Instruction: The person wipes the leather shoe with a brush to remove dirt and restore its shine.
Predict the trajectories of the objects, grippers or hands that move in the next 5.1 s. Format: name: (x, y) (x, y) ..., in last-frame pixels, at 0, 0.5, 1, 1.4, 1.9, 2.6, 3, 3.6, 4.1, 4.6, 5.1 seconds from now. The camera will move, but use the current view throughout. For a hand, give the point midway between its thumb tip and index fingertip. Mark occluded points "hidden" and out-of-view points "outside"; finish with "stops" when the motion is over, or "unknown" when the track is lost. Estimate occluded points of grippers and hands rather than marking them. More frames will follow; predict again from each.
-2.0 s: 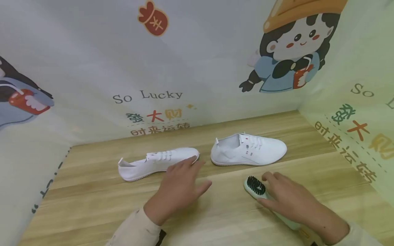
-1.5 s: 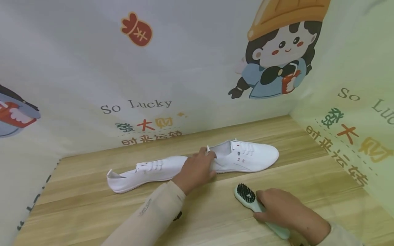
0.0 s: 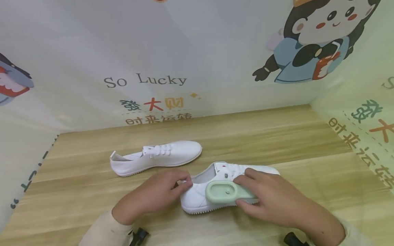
white leather lace-up shoe: (229, 184) (229, 182) (227, 174) stops
pale green shoe brush: (235, 193) (226, 191) (228, 182) (216, 185) (230, 183) (229, 182) (229, 180) (246, 173) (234, 178) (229, 181) (248, 173)
left hand: (186, 181) (186, 176) (191, 174) (194, 183) stops
right hand: (227, 188) (217, 185) (218, 177) (210, 180) (221, 179) (221, 176) (221, 174) (236, 168) (224, 172) (221, 175) (237, 168)

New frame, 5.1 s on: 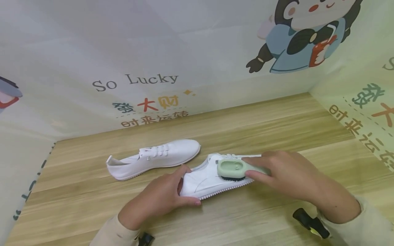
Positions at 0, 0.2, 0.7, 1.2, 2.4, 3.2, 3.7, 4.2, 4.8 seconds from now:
pale green shoe brush: (246, 169) (249, 168) (236, 173) (252, 168) (235, 177) (268, 165) (259, 170) (240, 175) (218, 179)
left hand: (191, 185) (191, 184) (189, 177) stops
right hand: (235, 164) (238, 163) (227, 167) (241, 163) (225, 171) (257, 160) (251, 165) (231, 167) (210, 173)

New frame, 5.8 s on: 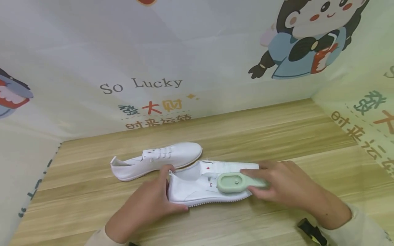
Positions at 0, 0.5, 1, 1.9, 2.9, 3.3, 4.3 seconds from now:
pale green shoe brush: (245, 182) (245, 193) (238, 198) (263, 186) (250, 194) (264, 179) (273, 166)
left hand: (178, 185) (180, 187) (182, 188) (184, 194) (183, 194) stops
right hand: (237, 177) (238, 188) (233, 194) (255, 186) (242, 193) (253, 177) (262, 163)

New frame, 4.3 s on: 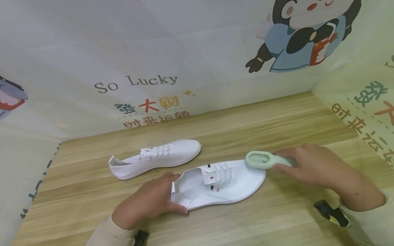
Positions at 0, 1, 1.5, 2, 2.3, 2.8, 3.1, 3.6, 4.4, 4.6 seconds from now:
pale green shoe brush: (272, 161) (262, 177) (271, 163) (271, 170) (260, 181) (262, 178) (272, 169) (270, 162) (260, 180) (261, 177)
right hand: (261, 159) (251, 176) (260, 162) (260, 170) (250, 180) (251, 176) (260, 169) (260, 161) (250, 179) (251, 177)

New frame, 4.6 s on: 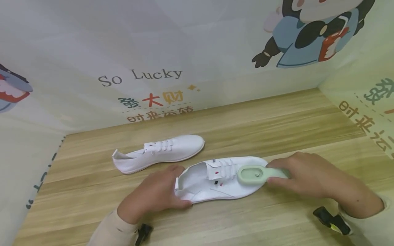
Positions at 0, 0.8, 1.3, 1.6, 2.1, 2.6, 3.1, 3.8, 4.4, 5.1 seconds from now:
white leather lace-up shoe: (222, 179) (220, 165) (220, 161) (221, 165) (219, 174) (220, 178) (221, 184) stops
pale green shoe brush: (265, 174) (271, 141) (269, 140) (268, 144) (266, 151) (259, 157) (238, 177) (214, 187) (254, 172) (229, 183)
left hand: (185, 183) (180, 171) (181, 167) (180, 169) (179, 167) (182, 169) (182, 173) stops
right hand: (254, 174) (261, 140) (260, 141) (259, 144) (258, 151) (251, 154) (232, 174) (208, 183) (243, 168) (221, 178)

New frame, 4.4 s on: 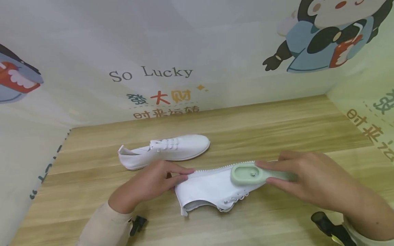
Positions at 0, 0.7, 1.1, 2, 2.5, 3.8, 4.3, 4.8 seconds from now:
pale green shoe brush: (262, 175) (235, 185) (218, 196) (254, 180) (273, 176) (228, 186) (256, 177) (270, 174)
right hand: (250, 171) (228, 179) (212, 191) (245, 176) (263, 170) (222, 181) (249, 173) (261, 170)

